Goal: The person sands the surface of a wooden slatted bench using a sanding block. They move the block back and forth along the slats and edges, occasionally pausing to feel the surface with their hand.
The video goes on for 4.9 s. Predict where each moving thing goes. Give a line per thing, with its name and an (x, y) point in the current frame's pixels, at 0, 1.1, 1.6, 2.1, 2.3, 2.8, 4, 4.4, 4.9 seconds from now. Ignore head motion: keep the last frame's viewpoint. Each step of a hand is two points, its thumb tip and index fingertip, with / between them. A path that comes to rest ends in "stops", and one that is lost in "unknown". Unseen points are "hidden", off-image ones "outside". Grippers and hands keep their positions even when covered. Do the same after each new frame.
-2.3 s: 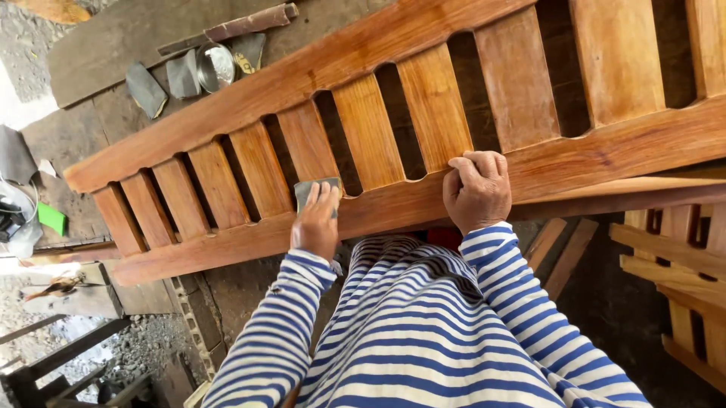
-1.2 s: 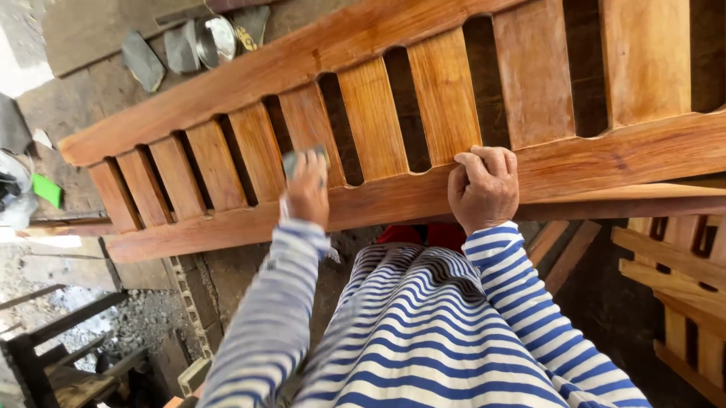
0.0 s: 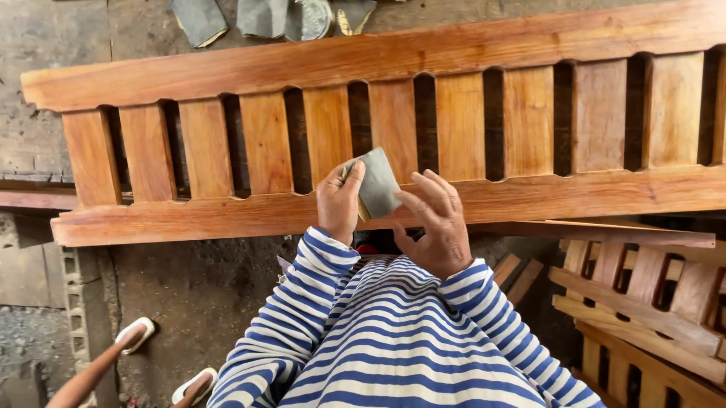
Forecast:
grey sandpaper sanding block: (372, 184) (392, 160) (394, 102) (395, 116) (392, 117) (390, 106) (392, 91) (395, 176) (387, 123)
left hand: (358, 166)/(364, 161) (268, 165)/(259, 146) (272, 163)/(259, 141) stops
right hand: (396, 222)/(395, 193) (388, 173)/(378, 157) (391, 118)/(380, 98) (394, 130)/(384, 119) (388, 129)/(380, 120) (386, 116)/(379, 108) (392, 96)/(385, 85) (395, 183)/(386, 172) (385, 134)/(377, 122)

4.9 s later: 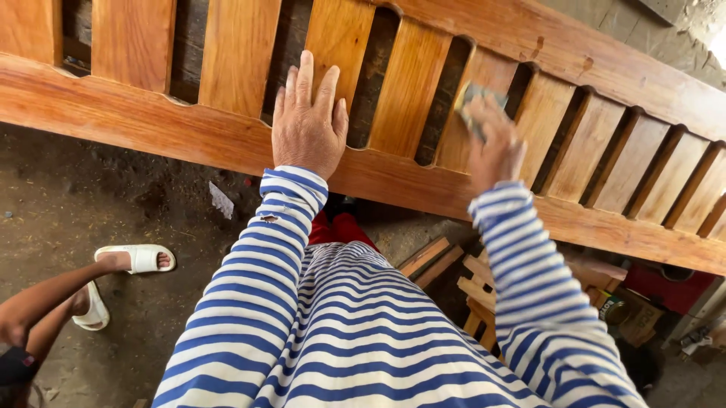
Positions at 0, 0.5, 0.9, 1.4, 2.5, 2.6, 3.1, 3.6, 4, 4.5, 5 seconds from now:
grey sandpaper sanding block: (481, 109) (492, 73) (463, 170) (487, 95) (491, 89) (502, 72) (482, 117) (453, 165) (489, 70) (454, 162) (411, 80)
right hand: (472, 119)/(471, 104) (487, 74)/(489, 65) (456, 181)/(458, 163) (475, 108)/(480, 87) (489, 105)/(484, 86) (498, 78)/(498, 67) (481, 130)/(475, 114) (449, 175)/(442, 164) (472, 82)/(474, 68) (446, 171)/(442, 158) (409, 97)/(399, 69)

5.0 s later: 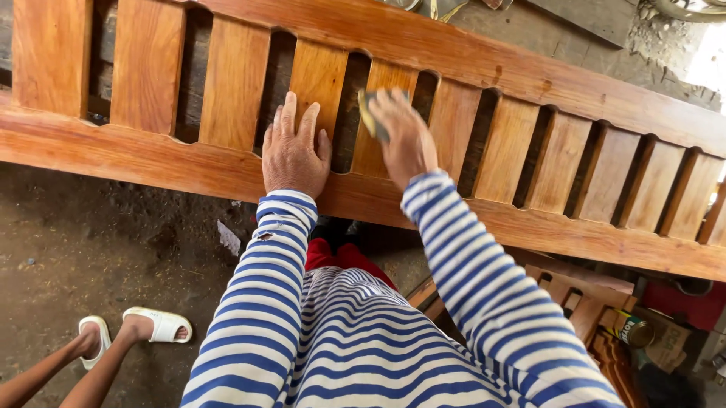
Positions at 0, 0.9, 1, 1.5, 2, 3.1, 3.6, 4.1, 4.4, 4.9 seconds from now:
grey sandpaper sanding block: (381, 112) (390, 97) (385, 118) (390, 100) (381, 151) (382, 178) (384, 119) (390, 88) (360, 178) (426, 187)
left hand: (322, 132)/(315, 107) (320, 135)/(314, 106) (318, 133)/(313, 105) (324, 142)/(318, 109) (328, 147)/(326, 113) (330, 149)/(328, 115) (332, 145)/(327, 115) (335, 142)/(323, 112) (338, 141)/(321, 108) (383, 215)/(370, 174)
right hand: (382, 128)/(369, 104) (384, 117)/(382, 87) (378, 138)/(377, 106) (385, 117)/(381, 88) (379, 163)/(373, 141) (371, 192)/(371, 170) (382, 133)/(378, 114) (383, 98)/(382, 82) (352, 190)/(347, 172) (442, 189)/(434, 186)

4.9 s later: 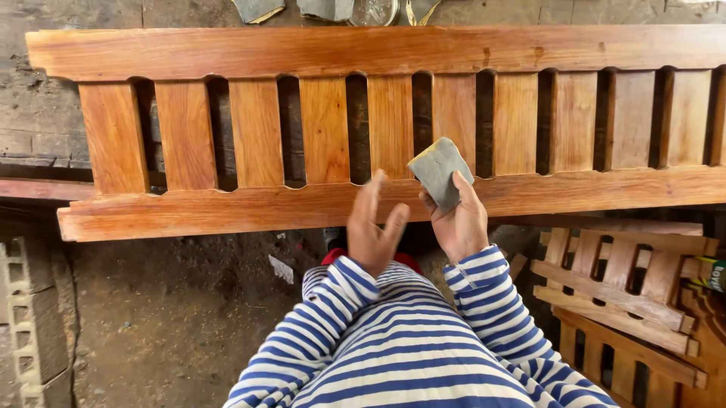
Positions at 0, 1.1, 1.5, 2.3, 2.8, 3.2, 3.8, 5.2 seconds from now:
grey sandpaper sanding block: (440, 173) (398, 164) (395, 94) (392, 118) (387, 87) (393, 140) (396, 160) (390, 221)
left hand: (406, 208)/(384, 175) (405, 179)/(408, 161) (409, 109)/(403, 98) (405, 133)/(404, 120) (402, 97)/(399, 94) (400, 155)/(400, 138) (403, 177)/(406, 161) (406, 235)/(404, 222)
right hand: (455, 171)/(447, 171) (568, 123)/(567, 118) (547, 140)/(569, 115) stops

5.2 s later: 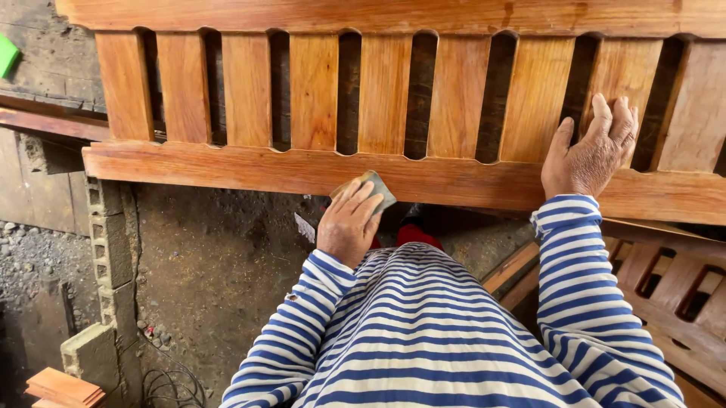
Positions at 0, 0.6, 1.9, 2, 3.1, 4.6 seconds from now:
grey sandpaper sanding block: (365, 194) (465, 183) (354, 183) (400, 183) (359, 169) (238, 169)
left hand: (380, 211)/(380, 197) (465, 202)/(487, 187) (364, 199)/(377, 186) (410, 200)/(421, 184) (375, 181)/(388, 173) (250, 181)/(260, 168)
right hand: (571, 121)/(597, 97) (573, 122)/(596, 97) (572, 126)/(594, 99) (572, 127)/(596, 99) (564, 134)/(586, 112) unknown

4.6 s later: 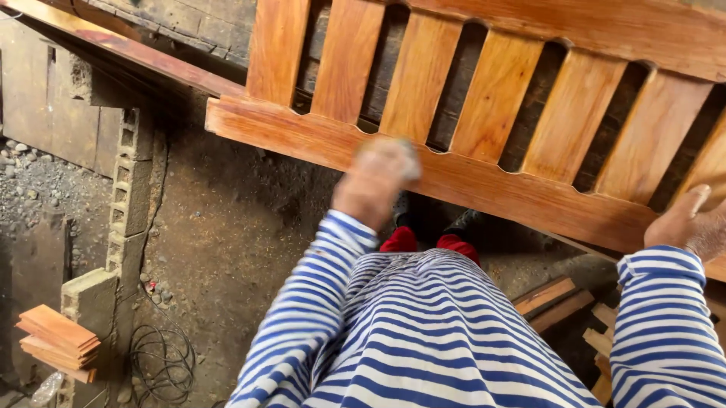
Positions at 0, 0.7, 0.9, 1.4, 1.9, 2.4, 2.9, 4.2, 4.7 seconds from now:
grey sandpaper sanding block: (390, 160) (404, 165) (254, 99) (423, 179) (325, 132) (221, 110) (318, 153) (469, 180) (223, 106)
left hand: (399, 176)/(416, 165) (410, 185)/(426, 166) (266, 101)/(279, 90) (425, 201)/(444, 179) (338, 148)/(343, 125) (240, 117)/(236, 106) (320, 162)/(341, 152) (469, 206)/(494, 183) (247, 114)/(234, 95)

